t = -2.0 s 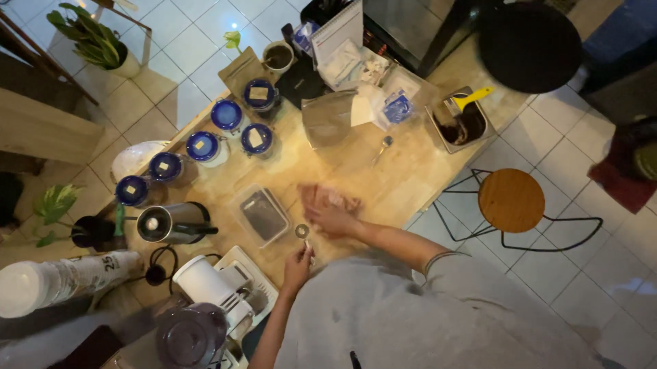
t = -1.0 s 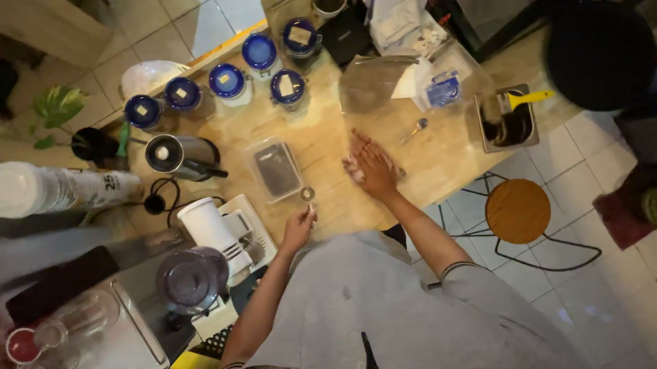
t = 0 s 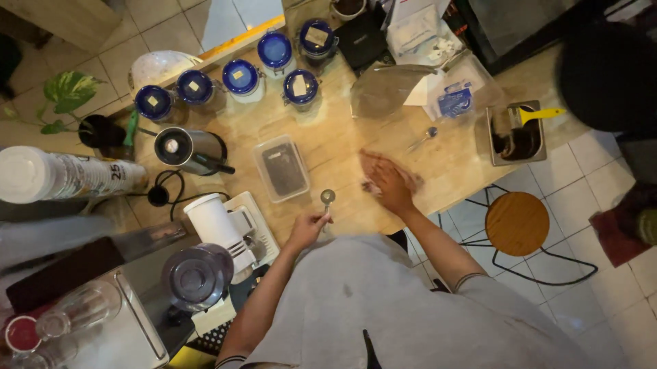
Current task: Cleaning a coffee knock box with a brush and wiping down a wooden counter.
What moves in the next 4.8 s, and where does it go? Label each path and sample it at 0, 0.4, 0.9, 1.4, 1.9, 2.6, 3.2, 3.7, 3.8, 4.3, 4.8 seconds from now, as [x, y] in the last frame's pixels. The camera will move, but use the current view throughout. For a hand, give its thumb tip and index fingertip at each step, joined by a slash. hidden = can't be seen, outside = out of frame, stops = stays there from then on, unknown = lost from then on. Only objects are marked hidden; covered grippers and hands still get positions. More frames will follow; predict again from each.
red and white checked cloth: [389, 174] [438, 177] [377, 193] [395, 170] [414, 195] [341, 207] [382, 183] [425, 190] [409, 193] [382, 196] [427, 195]
metal measuring scoop: [327, 202] [332, 203] [332, 206] [334, 209] [330, 208] [326, 209] [304, 197] [312, 195] [313, 197] [314, 199] [319, 199]
left hand: [328, 218]/[330, 220] [331, 219]/[333, 223] [332, 221]/[333, 226] [333, 225]/[335, 229] [330, 223]/[332, 227] [328, 221]/[328, 221] [308, 212]/[311, 216] [316, 208]/[317, 214] [316, 211]/[320, 216] [317, 214]/[320, 219] [321, 215]/[323, 220]
right hand: [372, 194]/[368, 171] [415, 180]/[425, 160] [354, 212]/[355, 190] [375, 191]/[372, 168] [401, 199]/[400, 186] [329, 237]/[327, 227] [362, 208]/[355, 187] [400, 198]/[406, 171] [385, 190]/[383, 182] [360, 202]/[352, 191] [411, 189]/[421, 174]

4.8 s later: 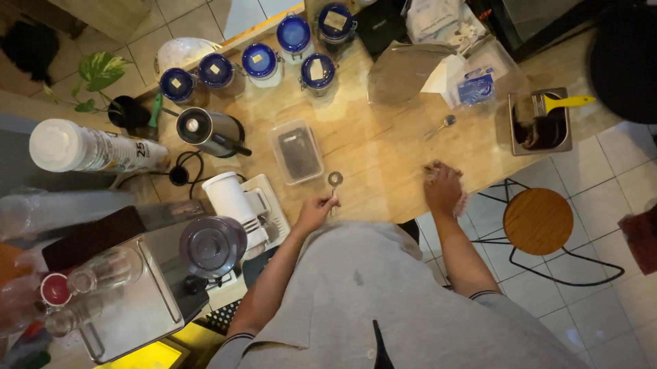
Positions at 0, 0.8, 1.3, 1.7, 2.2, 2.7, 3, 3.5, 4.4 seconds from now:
red and white checked cloth: [445, 187] [375, 181] [354, 158] [316, 140] [312, 141] [317, 160] [314, 142] [318, 180] [323, 161]
metal measuring scoop: [335, 184] [334, 187] [315, 196] [308, 202] stops
left hand: [336, 201]/[338, 206] [336, 202]/[340, 207] [326, 208]/[317, 199] [295, 180]/[290, 183] [295, 178]/[294, 180] [297, 184]/[295, 179] [295, 177]/[296, 180] [294, 176]/[287, 170] [292, 177]/[287, 170]
right hand: [428, 180]/[439, 165] [368, 199]/[355, 178] [356, 177]/[352, 150] [309, 172]/[297, 137] [294, 159]/[284, 141] [307, 180]/[284, 163] [301, 161]/[289, 141] [320, 196]/[308, 183] [306, 177]/[295, 161]

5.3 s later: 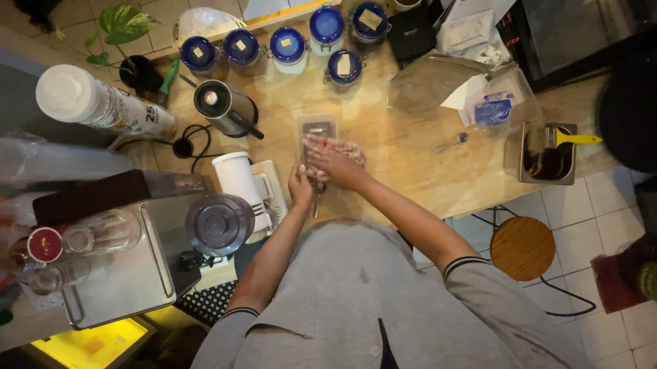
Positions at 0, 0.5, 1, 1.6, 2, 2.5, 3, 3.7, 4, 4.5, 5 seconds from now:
red and white checked cloth: [337, 155] [344, 131] [340, 149] [331, 153] [340, 133] [330, 154] [337, 144] [330, 138] [332, 145] [334, 147] [343, 150]
right hand: [321, 175]/[306, 158] [327, 144]/[319, 126] [340, 169]/[317, 154] [332, 177]/[309, 161] [328, 151]/[318, 121] [336, 177]/[309, 159] [324, 168]/[311, 137] [326, 157]/[324, 127] [329, 164]/[329, 130] [331, 161]/[333, 128] [326, 168]/[322, 136]

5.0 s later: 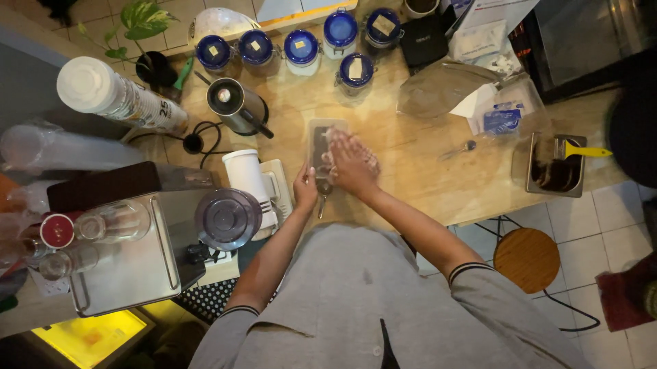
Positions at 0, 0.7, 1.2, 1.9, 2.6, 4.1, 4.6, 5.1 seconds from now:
red and white checked cloth: [351, 156] [350, 149] [348, 150] [341, 171] [367, 45] [393, 138] [391, 158] [427, 171]
glass jar with labelled blue lid: [355, 73] [355, 73] [355, 73] [355, 73] [351, 67] [385, 152] [385, 171] [394, 158]
left hand: [313, 169]/[306, 161] [313, 173]/[307, 165] [313, 173]/[308, 164] [312, 175]/[308, 167] [310, 189]/[309, 182] [351, 201]/[359, 200] [389, 180]/[381, 179] [406, 174]/[378, 144]
right hand: [334, 173]/[332, 141] [331, 167]/[331, 138] [330, 167]/[320, 148] [337, 187]/[327, 181] [353, 58]/[362, 30] [391, 161]/[384, 144] [403, 181]/[394, 166] [434, 163]/[432, 163]

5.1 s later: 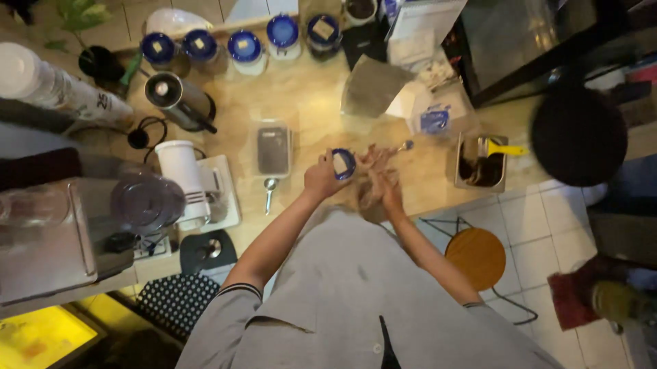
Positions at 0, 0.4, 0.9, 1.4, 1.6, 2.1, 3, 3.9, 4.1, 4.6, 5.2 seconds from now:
red and white checked cloth: [376, 178] [367, 181] [380, 179] [385, 193] [384, 194] [384, 193] [382, 209] [373, 199] [378, 198] [376, 191] [362, 188]
glass jar with labelled blue lid: [343, 165] [343, 168] [345, 178] [371, 197] [370, 198] [366, 186] [363, 217] [355, 214] [355, 212] [351, 210] [348, 205]
left hand: [354, 180]/[328, 151] [357, 179]/[327, 154] [363, 190]/[333, 165] [385, 212]/[365, 175] [384, 216]/[364, 179] [382, 200]/[350, 172] [374, 214]/[372, 197] [358, 202]/[337, 184] [363, 210]/[357, 199] [366, 199]/[354, 193] [355, 199]/[347, 196]
right hand: [380, 170]/[382, 170] [364, 188]/[366, 180] [374, 168]/[368, 175] [373, 182]/[364, 177] [360, 205]/[364, 174] [372, 195]/[371, 178] [350, 203]/[367, 192] [364, 204]/[359, 184] [368, 199]/[369, 180] [370, 183]/[371, 188] [345, 215]/[345, 178]

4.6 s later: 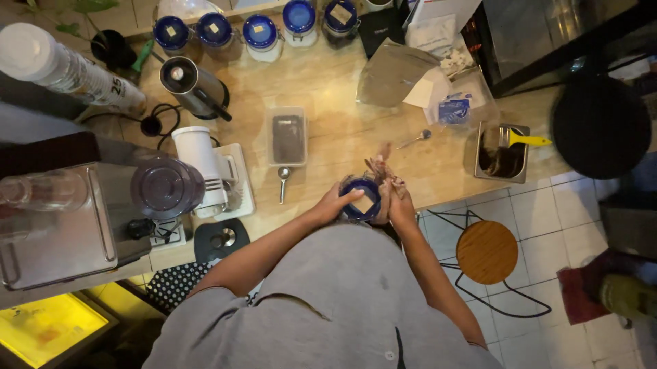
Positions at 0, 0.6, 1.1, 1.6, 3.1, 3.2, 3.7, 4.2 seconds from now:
red and white checked cloth: [388, 180] [376, 178] [384, 191] [381, 174] [384, 177] [385, 174] [371, 180] [358, 173]
left hand: [379, 189]/[366, 182] [367, 189]/[359, 185] [362, 186]/[352, 183] [366, 187]/[351, 183] [371, 181]/[353, 184] [371, 184]/[352, 184] [360, 193]/[357, 185] [350, 190]/[356, 185]
right hand: [383, 172]/[383, 177] [359, 206]/[358, 168] [389, 176]/[375, 165] [391, 183]/[385, 182] [395, 180]/[379, 178] [397, 178]/[385, 176] [353, 209]/[356, 187] [368, 196]/[366, 180]

